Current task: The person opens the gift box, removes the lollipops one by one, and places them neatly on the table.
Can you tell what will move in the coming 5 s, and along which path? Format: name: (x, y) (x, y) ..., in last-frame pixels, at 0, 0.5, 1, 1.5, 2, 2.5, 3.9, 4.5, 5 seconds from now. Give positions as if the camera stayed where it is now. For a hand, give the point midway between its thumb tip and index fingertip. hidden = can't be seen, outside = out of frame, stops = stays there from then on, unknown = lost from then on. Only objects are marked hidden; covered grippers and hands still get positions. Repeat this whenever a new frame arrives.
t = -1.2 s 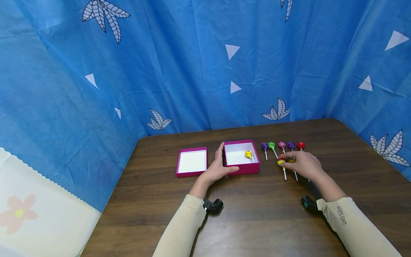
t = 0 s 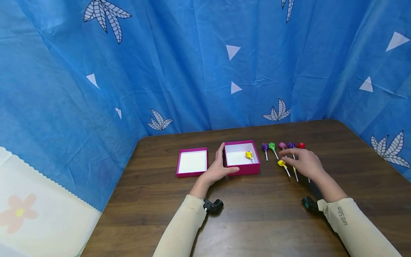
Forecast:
yellow lollipop: (249, 155) (249, 155) (249, 155) (249, 155) (249, 155) (249, 156) (246, 153) (249, 147) (258, 144)
right hand: (283, 157) (279, 151) (264, 144) (247, 146) (246, 151) (245, 155) (244, 153) (248, 146) (258, 143)

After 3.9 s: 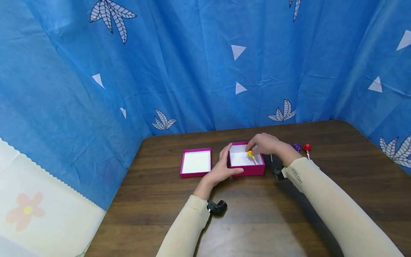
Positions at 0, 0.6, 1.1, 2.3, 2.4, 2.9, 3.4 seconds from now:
yellow lollipop: (251, 154) (253, 148) (263, 145) (276, 165) stops
right hand: (248, 154) (252, 147) (263, 144) (274, 163) stops

